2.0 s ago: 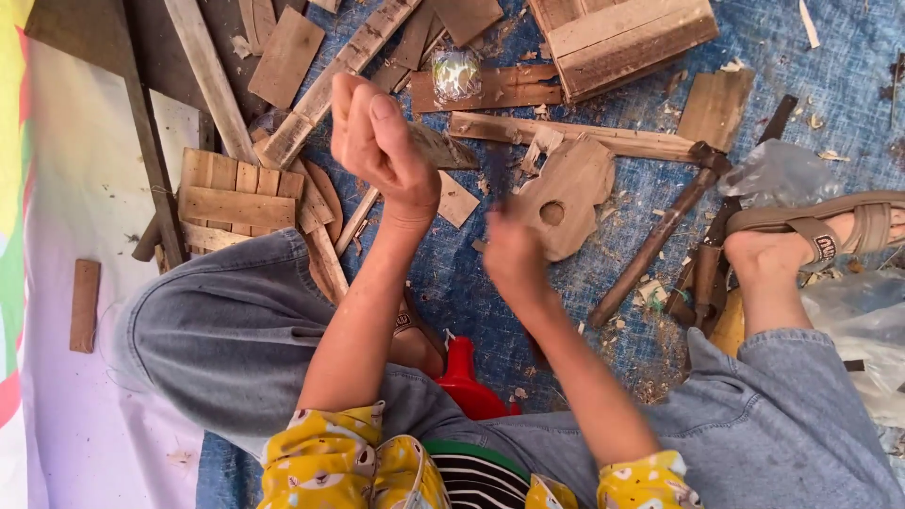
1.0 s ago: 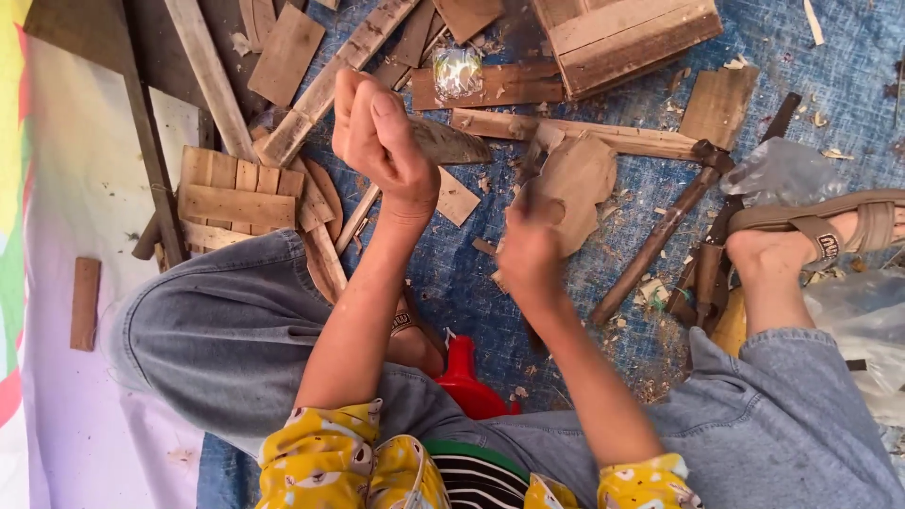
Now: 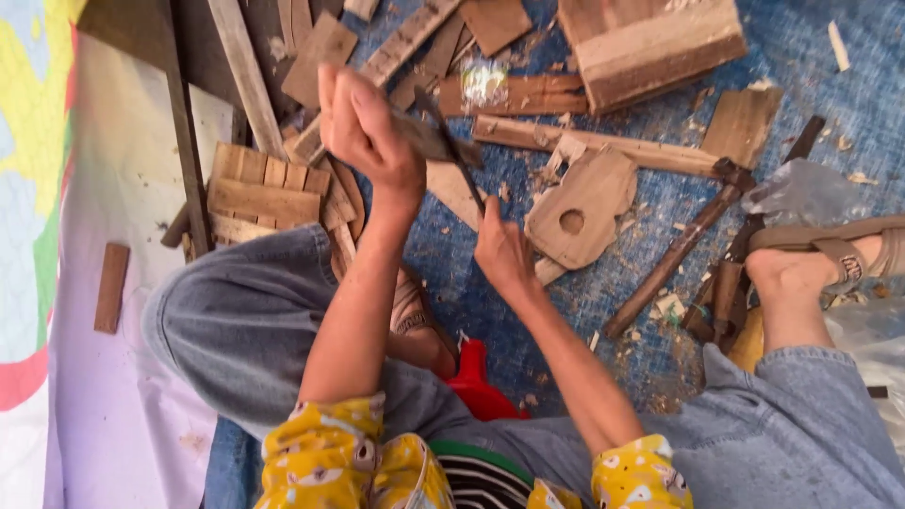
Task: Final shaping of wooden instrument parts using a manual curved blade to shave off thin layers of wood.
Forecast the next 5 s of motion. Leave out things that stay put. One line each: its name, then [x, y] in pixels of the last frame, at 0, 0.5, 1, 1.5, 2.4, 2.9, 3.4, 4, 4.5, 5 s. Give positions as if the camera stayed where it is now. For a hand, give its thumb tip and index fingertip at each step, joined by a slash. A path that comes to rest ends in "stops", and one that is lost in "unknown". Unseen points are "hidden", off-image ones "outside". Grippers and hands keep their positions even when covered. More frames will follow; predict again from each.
curved billhook with long wooden handle: [484, 212] [479, 212] [480, 207] [480, 205] [489, 207] [490, 209] [523, 239] [537, 241] [626, 243] [615, 285]
long thin wooden slat with dark cross marks: [410, 134] [401, 140] [405, 130] [403, 132] [420, 137] [429, 137] [405, 134] [372, 153] [376, 152] [406, 169]
left hand: [358, 83]/[380, 115] [357, 80]/[381, 107] [357, 74]/[378, 103] [351, 80]/[371, 110] [371, 81]/[387, 121] [373, 91]/[395, 116] [296, 79]/[272, 14] [362, 153]/[349, 156] [312, 132]/[340, 129] [322, 126]/[359, 123]
right hand: [481, 217]/[488, 207] [479, 220]/[485, 210] [479, 213]/[487, 196] [481, 217]/[488, 197] [496, 218]/[500, 194] [497, 220]/[501, 193] [511, 232]/[512, 225] [526, 231]/[524, 227] [617, 233]/[623, 222] [611, 276]/[622, 270]

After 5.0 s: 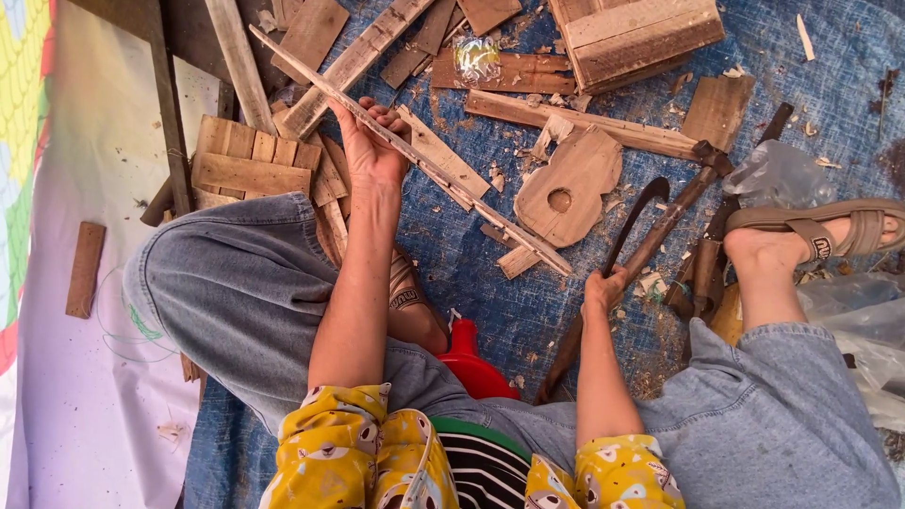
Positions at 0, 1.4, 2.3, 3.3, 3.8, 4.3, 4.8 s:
curved billhook with long wooden handle: [605, 279] [590, 276] [585, 282] stops
long thin wooden slat with dark cross marks: [407, 151] [387, 157] [435, 121] [416, 142] [412, 142] [408, 150] [441, 160]
left hand: [323, 102]/[361, 102] [340, 82]/[353, 107] [427, 102]/[417, 84] [320, 75]/[355, 30] [305, 84]/[347, 26] [275, 84]/[318, 25] [282, 90]/[316, 50]
right hand: [602, 269]/[612, 263] [589, 279]/[604, 267] [536, 253]/[522, 226] [552, 263]/[531, 239] [556, 261]/[537, 242] [592, 263]/[576, 233] [635, 257]/[624, 199]

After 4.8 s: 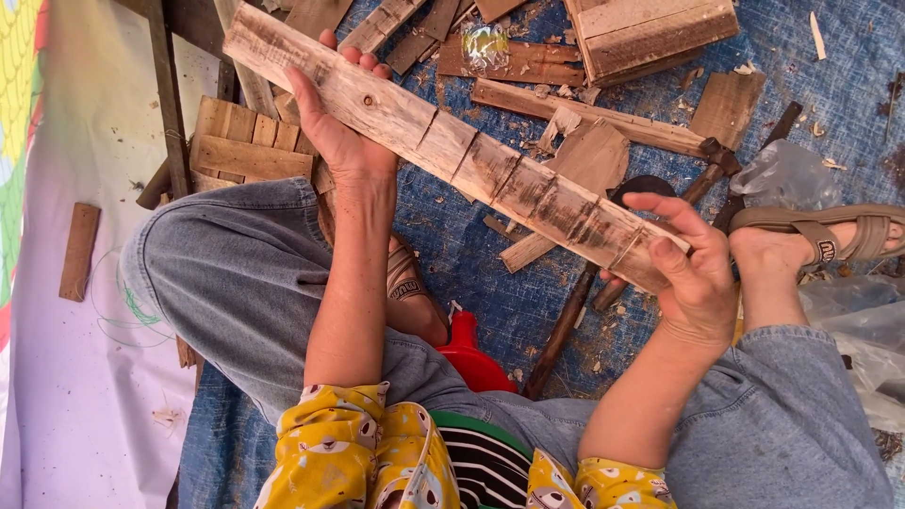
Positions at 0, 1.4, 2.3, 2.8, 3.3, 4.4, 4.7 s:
long thin wooden slat with dark cross marks: [450, 148] [505, 133] [518, 151] [515, 150] [567, 160] [543, 180] [458, 145]
left hand: [287, 73]/[323, 32] [351, 101]/[439, 2] [322, 79]/[415, 51] [270, 110]/outside [365, 87]/[386, 96] [368, 80]/[378, 86] [296, 73]/[270, 27]
right hand: [645, 252]/[634, 194] [629, 203]/[624, 203] [670, 219]/[688, 205] [717, 216]/[738, 216] [762, 213]/[761, 186] [671, 239]/[702, 220] [605, 235]/[629, 209]

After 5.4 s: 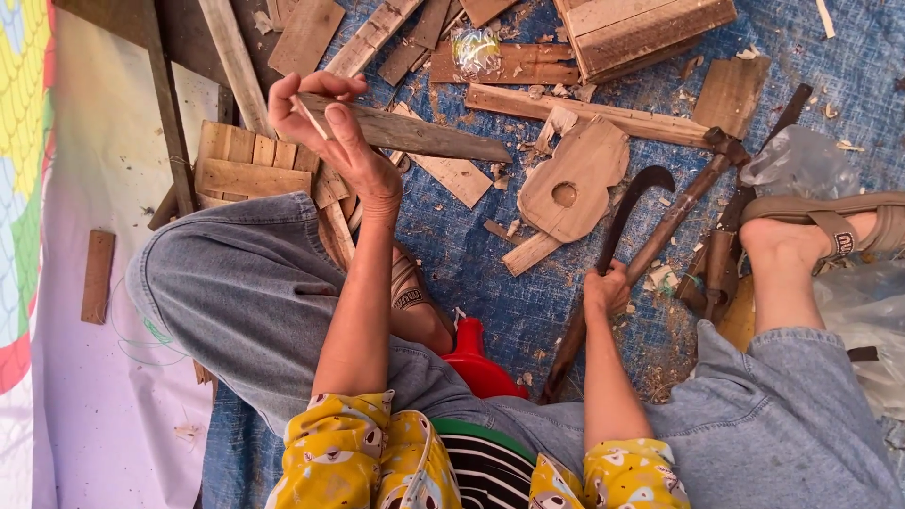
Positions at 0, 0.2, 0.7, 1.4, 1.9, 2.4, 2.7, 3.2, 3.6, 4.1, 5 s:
curved billhook with long wooden handle: [598, 276] [615, 262] [604, 226] [720, 243] [735, 227] [628, 320] [602, 318] [592, 324] [593, 326] [600, 321] [647, 330]
long thin wooden slat with dark cross marks: [406, 133] [410, 130] [436, 127] [603, 221] [526, 164] [529, 168] [532, 182] [526, 181] [527, 181] [534, 180] [566, 178]
left hand: [326, 104]/[294, 77] [316, 95]/[294, 67] [234, 107]/[243, 71] [563, 246]/[599, 138] [556, 165]/[543, 118] [538, 165]/[525, 142] [528, 181]/[526, 159] [528, 173]/[519, 159] [528, 174]/[519, 157] [534, 173]/[523, 151] [563, 185]/[561, 126]
right hand: [594, 272]/[606, 262] [614, 254]/[615, 243] [596, 209]/[596, 200] [658, 231]/[659, 221] [721, 204]/[736, 138] [623, 303]/[616, 283] [586, 316]/[596, 285] [577, 321]/[585, 290] [575, 321]/[586, 291] [579, 320]/[583, 295] [599, 312]/[615, 298]

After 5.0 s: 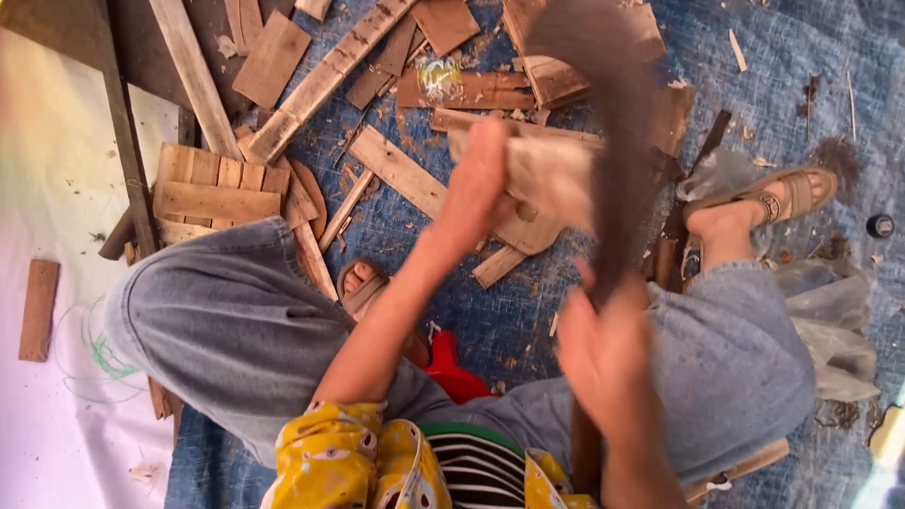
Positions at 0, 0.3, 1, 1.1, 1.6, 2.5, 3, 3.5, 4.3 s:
curved billhook with long wooden handle: [608, 283] [593, 269] [650, 224] [744, 263] [694, 154] [692, 162] [588, 183] [536, 231] [456, 238]
long thin wooden slat with dark cross marks: [526, 167] [518, 159] [554, 110] [607, 83] [559, 63] [577, 145] [530, 189] [398, 137] [386, 142]
left hand: [522, 180]/[518, 124] [490, 179]/[485, 124] [398, 138]/[382, 114] [381, 130]/[366, 107] [295, 172]/[279, 147] [344, 186]/[332, 162] [532, 207]/[548, 147] [340, 127]/[377, 65] [372, 118]/[380, 131]
right hand: [566, 278]/[579, 265] [566, 294]/[569, 248] [629, 246]/[672, 200] [697, 275]/[764, 222] [661, 205]/[701, 157] [668, 141]/[687, 98] [553, 196]/[540, 153] [517, 223]/[518, 209] [453, 243]/[444, 224]

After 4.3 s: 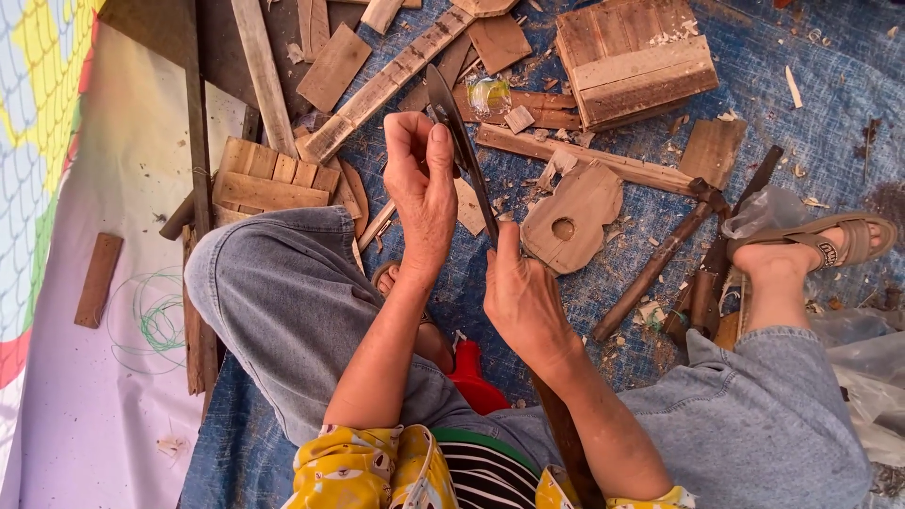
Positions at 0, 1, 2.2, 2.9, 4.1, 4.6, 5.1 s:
curved billhook with long wooden handle: [499, 247] [492, 230] [547, 192] [613, 248] [537, 198] [633, 234] [552, 217]
long thin wooden slat with dark cross marks: [447, 148] [464, 149] [530, 117] [484, 136] [517, 122] [590, 110] [525, 137]
left hand: [437, 126]/[442, 139] [434, 130]/[447, 138] [502, 213]/[504, 211] [464, 90]/[460, 98] [497, 146]/[503, 95] [542, 142]/[536, 77] [507, 196]/[500, 119]
right hand: [496, 252]/[489, 233] [495, 229]/[491, 217] [544, 195]/[541, 188] [554, 229]/[566, 218] [530, 213]/[544, 198] [607, 237]/[607, 220] [545, 217]/[548, 207]

